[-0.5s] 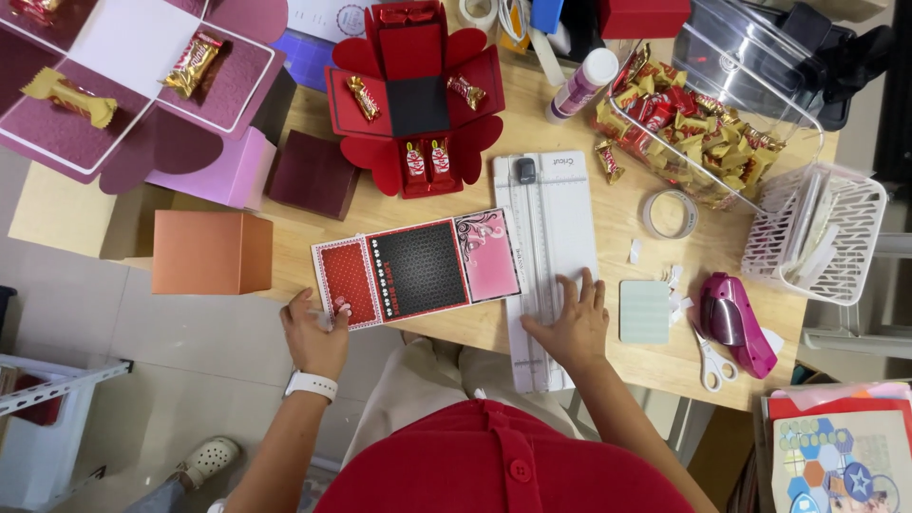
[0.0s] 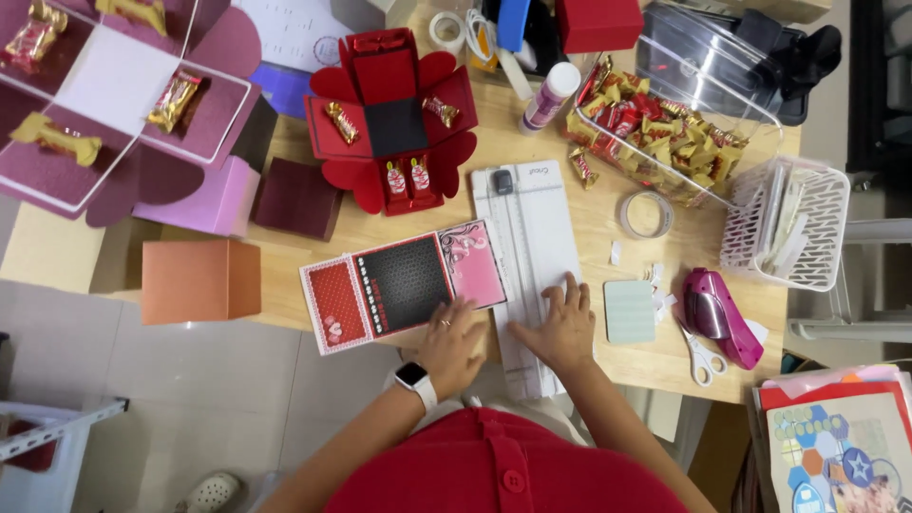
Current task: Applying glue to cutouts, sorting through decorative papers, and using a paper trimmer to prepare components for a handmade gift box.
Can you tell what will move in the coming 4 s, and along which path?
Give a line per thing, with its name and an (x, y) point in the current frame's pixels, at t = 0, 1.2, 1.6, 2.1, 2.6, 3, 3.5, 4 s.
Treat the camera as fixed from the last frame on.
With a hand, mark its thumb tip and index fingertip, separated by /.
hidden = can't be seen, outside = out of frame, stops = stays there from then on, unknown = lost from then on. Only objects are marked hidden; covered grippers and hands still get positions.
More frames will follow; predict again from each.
white paper trimmer: (536, 276) (538, 274) (682, 318) (600, 281) (506, 281) (532, 291) (527, 292) (545, 296)
pale green square pad: (630, 311) (630, 311) (630, 311) (630, 311) (656, 309) (691, 312) (704, 320) (704, 320)
left hand: (481, 359)/(486, 327) (488, 305)/(490, 274) (485, 280)/(478, 247) (536, 306)/(536, 291) (479, 299)/(475, 287) (506, 300)/(502, 293) (504, 301)/(500, 297) (515, 319)/(501, 310)
right hand: (507, 327)/(547, 300) (582, 379)/(581, 375) (812, 381)/(833, 361) (649, 176)/(643, 164) (596, 307)/(595, 277) (637, 315)/(631, 282) (588, 276)/(611, 244) (614, 282)/(624, 263)

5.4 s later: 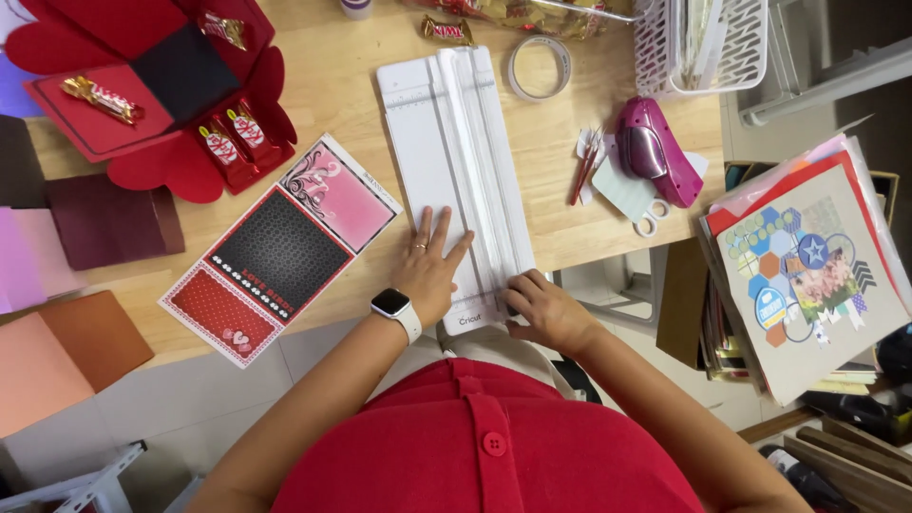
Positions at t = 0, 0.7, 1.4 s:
red, black and pink folding card: (281, 249) (281, 249) (273, 274)
left hand: (454, 284)/(467, 232) (433, 281)/(425, 236) (247, 339)/(189, 357)
right hand: (510, 319)/(502, 295) (544, 293)/(557, 254) (522, 247)/(530, 224)

